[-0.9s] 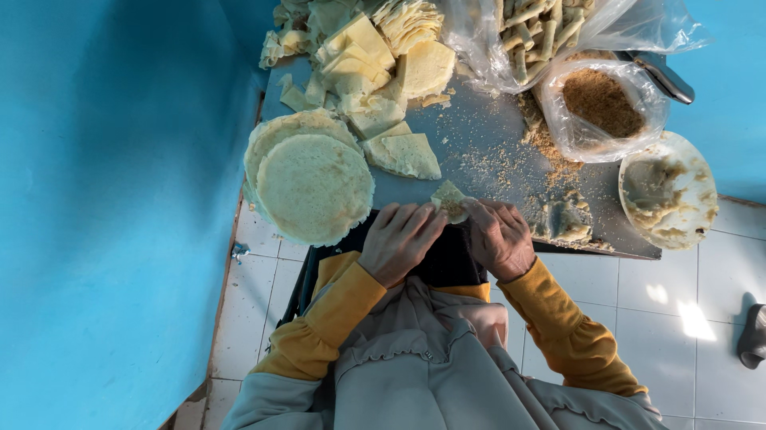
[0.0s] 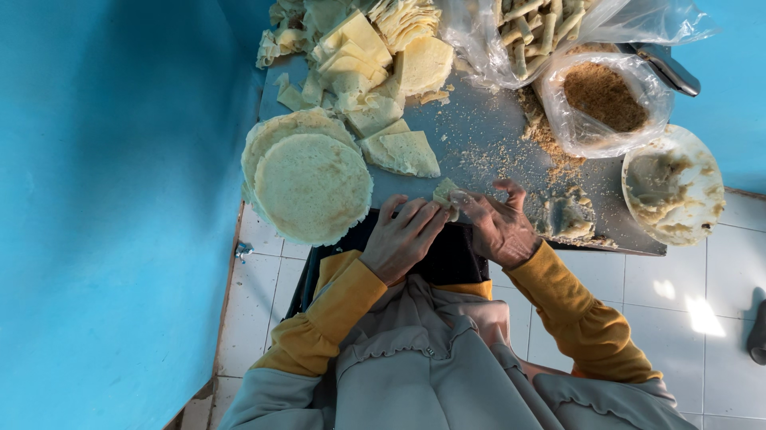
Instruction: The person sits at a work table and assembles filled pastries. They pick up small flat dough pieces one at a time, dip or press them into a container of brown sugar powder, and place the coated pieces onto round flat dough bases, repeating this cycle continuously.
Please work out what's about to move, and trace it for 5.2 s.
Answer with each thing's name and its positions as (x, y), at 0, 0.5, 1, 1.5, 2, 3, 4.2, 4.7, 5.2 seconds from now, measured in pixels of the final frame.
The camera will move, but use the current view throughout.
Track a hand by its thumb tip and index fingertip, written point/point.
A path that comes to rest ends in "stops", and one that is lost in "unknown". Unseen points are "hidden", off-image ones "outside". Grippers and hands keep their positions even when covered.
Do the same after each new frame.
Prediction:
small filled pastry roll: (448, 198) (449, 193) (450, 192) (451, 194) (447, 185) (440, 172) hidden hidden hidden
thin pale dough piece with ragged edge: (407, 153) (407, 153) (407, 153) (407, 153) (407, 153) (408, 149) (445, 184) (466, 184) (479, 202)
small square dough piece: hidden hidden hidden hidden hidden hidden (436, 172) (429, 183) (417, 177)
left hand: (436, 227)/(444, 209) (442, 210)/(445, 202) (441, 215)/(447, 200) (443, 200)/(438, 192) (431, 196)/(435, 188) (408, 191)/(404, 163) (431, 165)/(438, 166) (424, 179)/(432, 178) (407, 160)/(413, 148)
right hand: (468, 212)/(462, 203) (457, 211)/(471, 170) (458, 207)/(465, 171) (451, 199)/(461, 159) (463, 191)/(464, 145) (462, 170)/(473, 118) (463, 187)/(474, 137) (479, 179)/(490, 142) (504, 187)/(496, 153)

